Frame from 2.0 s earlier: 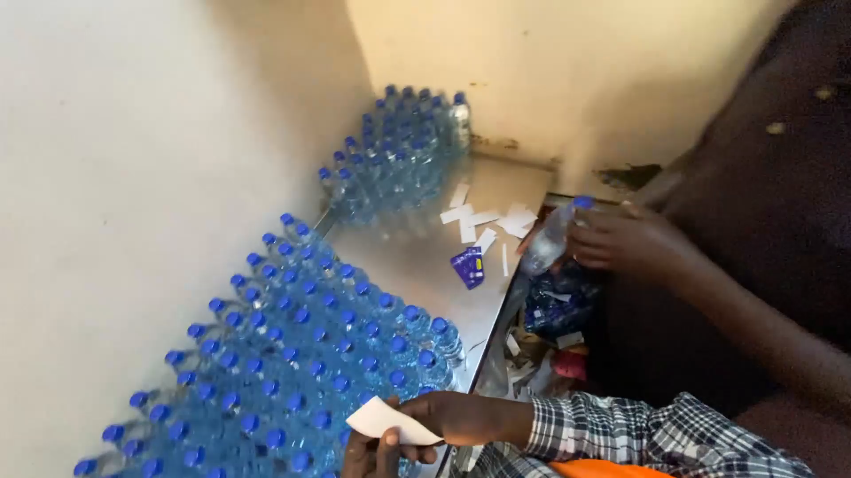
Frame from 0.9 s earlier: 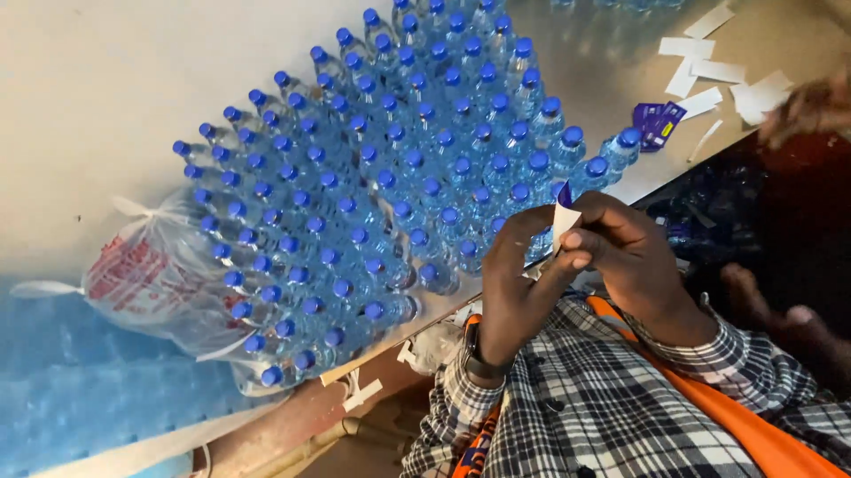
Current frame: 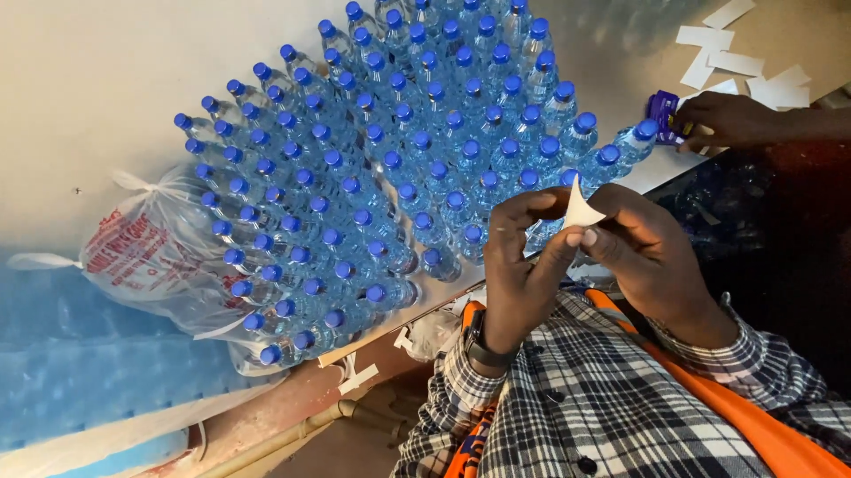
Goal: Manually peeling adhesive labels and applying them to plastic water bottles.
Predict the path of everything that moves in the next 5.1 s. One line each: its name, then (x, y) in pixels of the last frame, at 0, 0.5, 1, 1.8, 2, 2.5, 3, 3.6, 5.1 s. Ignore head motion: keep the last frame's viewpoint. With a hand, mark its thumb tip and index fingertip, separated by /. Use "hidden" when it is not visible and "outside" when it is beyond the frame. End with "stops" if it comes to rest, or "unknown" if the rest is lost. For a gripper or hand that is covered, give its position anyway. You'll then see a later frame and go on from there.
purple adhesive label: (580, 208) (598, 216) (604, 225) (830, 169) (817, 193) (695, 234) (669, 219) (568, 185) outside
left hand: (574, 234)/(549, 200) (594, 247)/(588, 218) (592, 233)/(592, 224) (603, 249)/(597, 257) (658, 281)/(622, 284) (692, 234)/(688, 220) (669, 222)/(653, 207) (526, 212)/(526, 219) (461, 239)/(464, 237)
right hand: (582, 231)/(568, 228) (604, 217)/(602, 231) (603, 229)/(602, 231) outside outside (731, 219)/(723, 209) (713, 210)/(693, 201) (614, 264)/(609, 267) outside

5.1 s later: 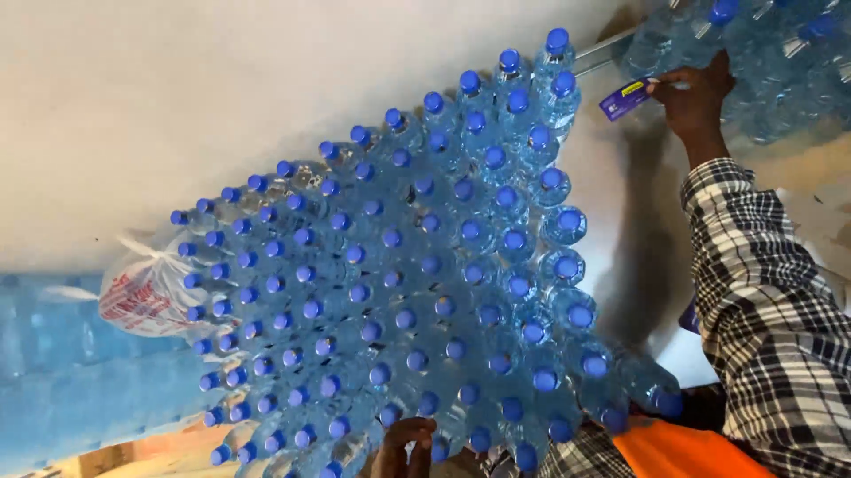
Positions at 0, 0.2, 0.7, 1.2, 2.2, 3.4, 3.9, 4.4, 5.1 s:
purple adhesive label: (626, 97) (630, 93) (627, 245) outside outside outside outside outside outside
clear water bottle with blue cap: (701, 56) (709, 53) (735, 446) hidden hidden hidden hidden hidden hidden
left hand: (423, 437)/(426, 438) (430, 416)/(437, 416) (617, 399)/(576, 287) outside/(484, 388) outside outside outside outside outside
right hand: (649, 82)/(655, 76) (655, 84)/(659, 74) (683, 250)/(699, 251) outside outside outside outside outside outside

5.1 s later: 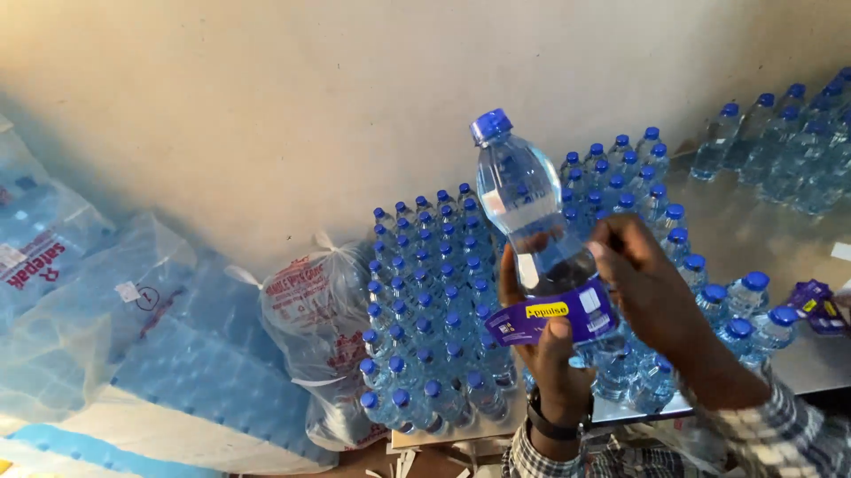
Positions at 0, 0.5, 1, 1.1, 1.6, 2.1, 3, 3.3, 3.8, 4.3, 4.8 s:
purple adhesive label: (551, 317) (556, 322) (639, 328) (647, 324) (674, 330) (704, 154) hidden hidden hidden hidden hidden
clear water bottle with blue cap: (535, 228) (546, 227) (664, 212) (670, 206) (725, 209) (772, 51) (681, 173) (676, 175) (677, 171) (677, 171) hidden
purple adhesive label: hidden hidden hidden hidden hidden hidden hidden hidden (825, 324) (801, 305) (824, 286)
left hand: (560, 324)/(511, 251) (562, 324)/(506, 256) (602, 311)/(590, 265) (594, 303)/(590, 264) (622, 287)/(623, 254) (550, 246)/(539, 226) (512, 310)/(510, 312) (528, 315)/(530, 317) (547, 298)/(551, 301) (541, 300)/(544, 304) (543, 308)/(549, 312)
right hand: (593, 245)/(594, 255) (588, 255)/(564, 187) (677, 238)/(618, 211) (696, 236)/(625, 212) (760, 245)/(674, 201) (690, 79)/(733, 11) (661, 201)/(679, 180) (666, 212)/(684, 186) outside (828, 296)/(828, 293) (841, 281)/(849, 281)

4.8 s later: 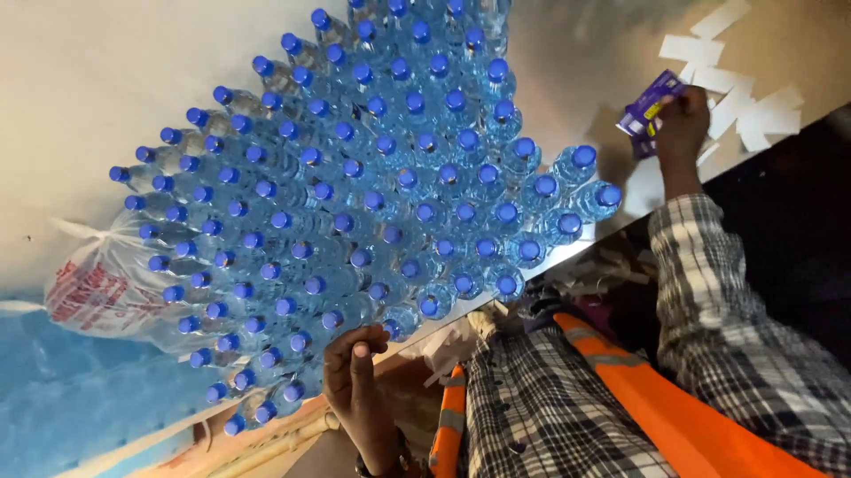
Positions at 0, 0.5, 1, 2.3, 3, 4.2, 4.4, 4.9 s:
purple adhesive label: (652, 105) (548, 316) (478, 362) (504, 398) (513, 362) (594, 20) (587, 2) outside
left hand: (358, 345)/(371, 334) (516, 318)/(512, 300) (498, 416)/(464, 381) (504, 418)/(504, 405) (484, 376)/(487, 367) (414, 300)/(410, 286) (406, 298)/(401, 285) (471, 212)/(457, 184)
right hand: (666, 98)/(673, 99) (527, 305)/(509, 278) (485, 382)/(483, 363) (509, 430)/(498, 397) (546, 362)/(526, 345) (613, 4)/outside outside outside

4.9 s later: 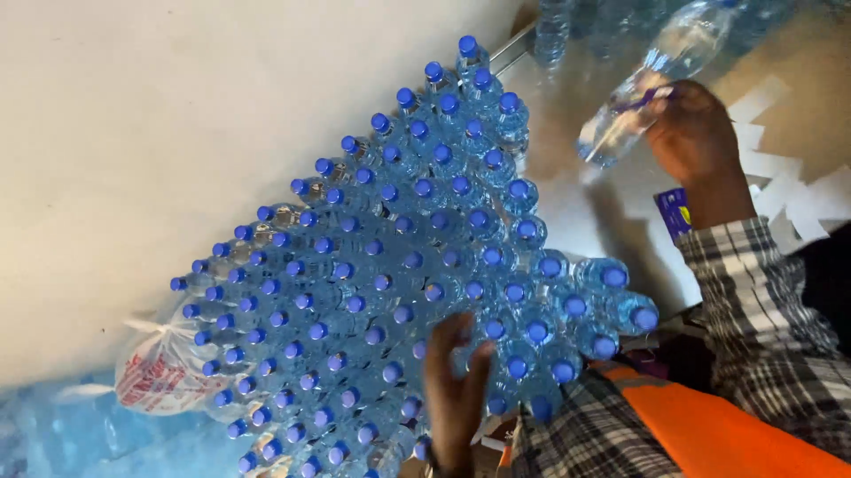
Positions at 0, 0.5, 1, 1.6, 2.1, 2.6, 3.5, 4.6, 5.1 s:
purple adhesive label: (645, 100) (538, 423) outside outside outside outside outside outside outside
clear water bottle with blue cap: (654, 80) (391, 354) outside outside outside outside outside outside outside
left hand: (486, 346)/(471, 317) (486, 409)/(444, 313) outside/(349, 472) outside outside outside outside outside outside
right hand: (653, 113)/(661, 97) (566, 404)/(565, 392) outside outside outside outside outside outside outside

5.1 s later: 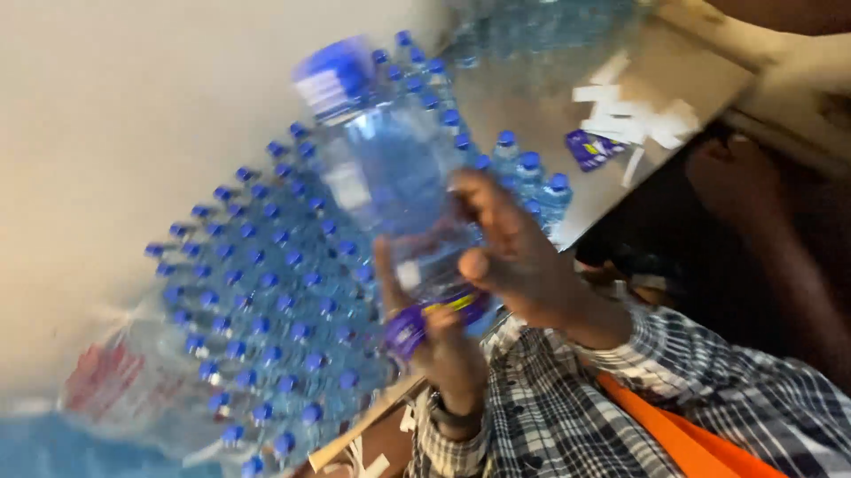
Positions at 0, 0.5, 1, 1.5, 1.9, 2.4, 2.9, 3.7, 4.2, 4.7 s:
purple adhesive label: (436, 319) (482, 289) (500, 277) (478, 252) (543, 178) hidden hidden hidden hidden hidden
clear water bottle with blue cap: (406, 199) (499, 175) (509, 163) (447, 152) (570, 88) (493, 89) (455, 82) stops
purple adhesive label: hidden hidden hidden hidden hidden hidden hidden (596, 136) (620, 114) (518, 194)
left hand: (449, 304)/(382, 263) (474, 280)/(446, 236) (454, 260)/(453, 199) (416, 220)/(438, 200) (437, 192)/(441, 165) (369, 313)/(370, 301) (388, 270)/(394, 263) (394, 268)/(401, 261) (419, 252)/(427, 241) (497, 184)/(491, 180)
right hand: (470, 262)/(442, 190) (537, 209)/(462, 158) (545, 198)/(480, 148) (516, 212)/(483, 162) (557, 136)/(544, 99) (487, 105)/(490, 79) (471, 119)/(471, 88) (610, 139)/(608, 139) (627, 125)/(627, 126) (534, 209)/(518, 194)

